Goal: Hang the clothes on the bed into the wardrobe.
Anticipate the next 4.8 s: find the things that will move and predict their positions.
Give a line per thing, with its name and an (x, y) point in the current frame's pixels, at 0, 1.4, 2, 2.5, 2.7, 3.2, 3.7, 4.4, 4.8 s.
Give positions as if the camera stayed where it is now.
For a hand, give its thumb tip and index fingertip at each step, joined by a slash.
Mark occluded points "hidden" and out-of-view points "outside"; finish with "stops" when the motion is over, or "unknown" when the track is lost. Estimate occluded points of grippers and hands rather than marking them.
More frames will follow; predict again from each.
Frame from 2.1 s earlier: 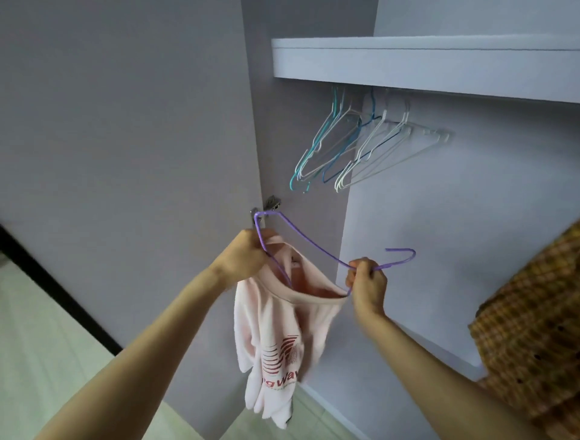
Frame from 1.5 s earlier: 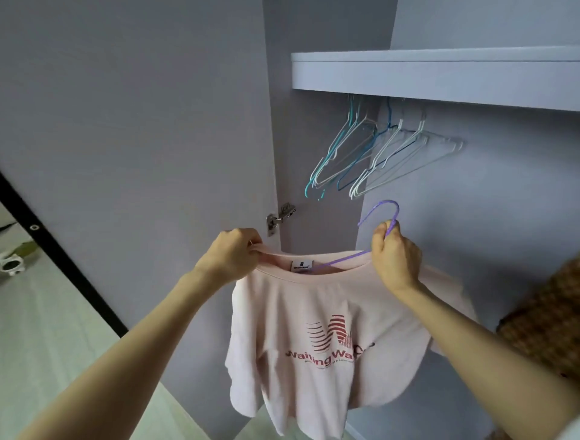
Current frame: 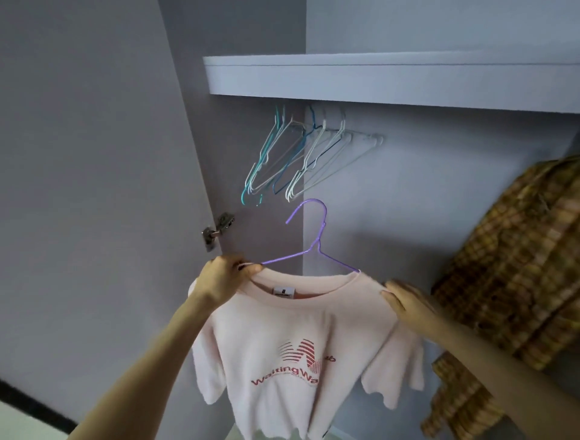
pink T-shirt with red print: (299, 349) (490, 267) (471, 274) stops
purple hanger: (317, 249) (576, 151) (544, 164) stops
left hand: (258, 262)/(249, 269) (450, 167)/(501, 99) (355, 292)/(351, 254) outside unknown
right hand: (381, 284)/(387, 295) (565, 215)/(570, 219) (410, 329)/(404, 314) outside outside unknown

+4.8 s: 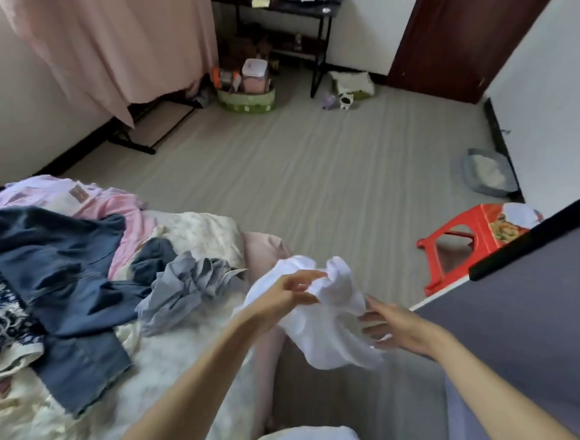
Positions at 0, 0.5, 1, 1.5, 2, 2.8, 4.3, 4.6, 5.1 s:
white T-shirt with black cat print: (322, 313) outside outside outside outside outside outside outside outside
left hand: (321, 301)/(334, 279) (463, 377)/(451, 296) outside outside outside outside outside outside outside
right hand: (356, 300)/(350, 318) (563, 389)/(565, 388) outside outside outside outside unknown

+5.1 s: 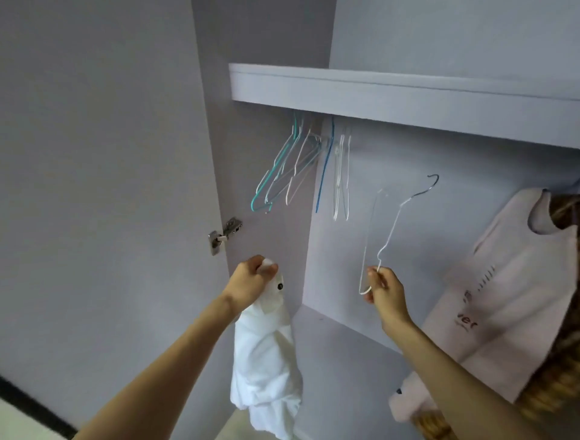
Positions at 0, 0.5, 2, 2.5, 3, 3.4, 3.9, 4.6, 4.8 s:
white T-shirt with black cat print: (266, 354) outside outside (160, 424) (172, 392) (221, 387) (254, 351) (233, 388) (230, 397)
white hanger with metal hook: (385, 227) (356, 323) (265, 270) (284, 257) (223, 262) (259, 261) (298, 275) (252, 288) (260, 287)
left hand: (273, 266)/(271, 276) (347, 348)/(351, 362) (165, 357)/(175, 333) (135, 302)/(138, 304) (192, 291)/(178, 305) (116, 334)/(128, 324) (163, 287)/(166, 283) (193, 290)/(185, 293) (183, 298)/(184, 293)
right hand: (370, 273)/(366, 276) (353, 428)/(354, 438) (272, 285)/(276, 290) (319, 254)/(320, 260) (258, 262)/(257, 269) (294, 239)/(296, 246) (320, 261)/(320, 271) (254, 265)/(262, 279) (264, 266)/(273, 285)

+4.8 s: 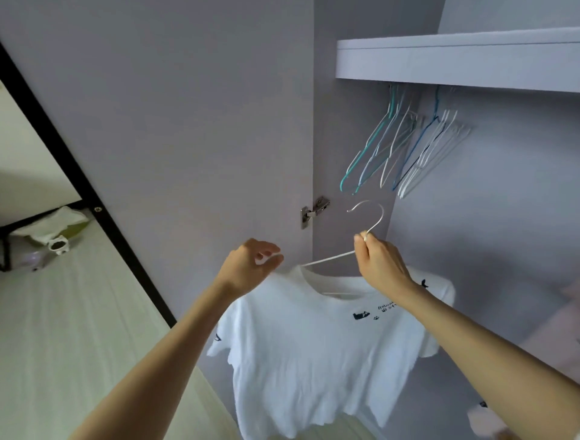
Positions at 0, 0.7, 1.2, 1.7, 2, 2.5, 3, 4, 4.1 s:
white T-shirt with black cat print: (322, 345) (329, 316) (338, 303) (360, 323) (479, 375) outside outside hidden hidden
white hanger with metal hook: (352, 254) (336, 221) (330, 219) (401, 231) (508, 252) outside outside hidden hidden
left hand: (282, 256)/(281, 252) (276, 233)/(281, 238) (273, 238)/(277, 239) (344, 232)/(346, 234) (422, 232)/(423, 197) outside (575, 179)/outside outside outside
right hand: (357, 235)/(365, 253) (454, 278)/(449, 274) (503, 281)/(497, 275) (503, 289)/(510, 302) outside outside outside outside outside

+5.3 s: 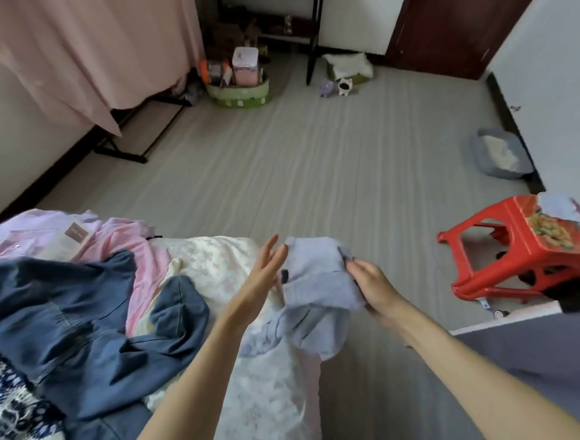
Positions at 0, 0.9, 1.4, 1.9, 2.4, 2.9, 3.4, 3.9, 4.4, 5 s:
gray T-shirt with dachshund print: (313, 295) outside outside outside outside outside outside outside outside outside
left hand: (288, 241)/(284, 234) outside outside unknown
right hand: (339, 261)/(331, 274) outside unknown

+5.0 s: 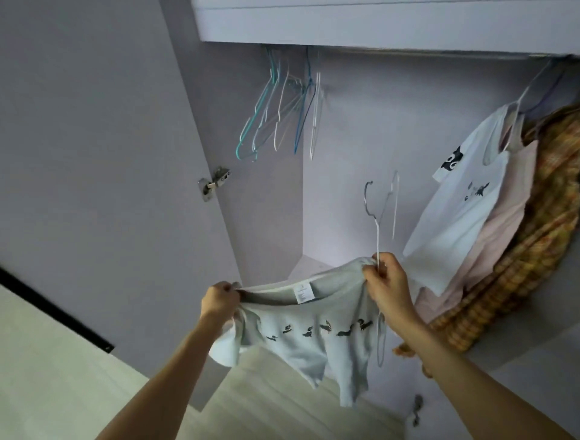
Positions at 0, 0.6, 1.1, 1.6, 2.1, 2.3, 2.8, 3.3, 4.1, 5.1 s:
gray T-shirt with dachshund print: (308, 327) (237, 317) (268, 325) (240, 319) (232, 317) (238, 306) (274, 285) (260, 303) (280, 295) (432, 185)
white hanger with metal hook: (382, 249) (344, 258) (309, 237) (286, 201) (262, 199) (264, 225) (301, 230) (284, 232) (302, 211) (479, 88)
left hand: (231, 299)/(241, 299) (248, 243)/(251, 249) (233, 240)/(233, 245) (228, 235)/(228, 242) (209, 231)/(220, 236) (203, 217)/(212, 221) (173, 237)/(181, 231) (221, 234)/(214, 214) (243, 216)/(246, 229) (333, 156)/(330, 121)
right hand: (366, 268)/(371, 268) (353, 245)/(360, 268) (350, 223)/(349, 244) (334, 197)/(336, 218) (310, 197)/(312, 221) (309, 221)/(310, 244) (320, 207)/(319, 231) (299, 205)/(305, 230) (371, 257)/(375, 263) (479, 158)/(489, 138)

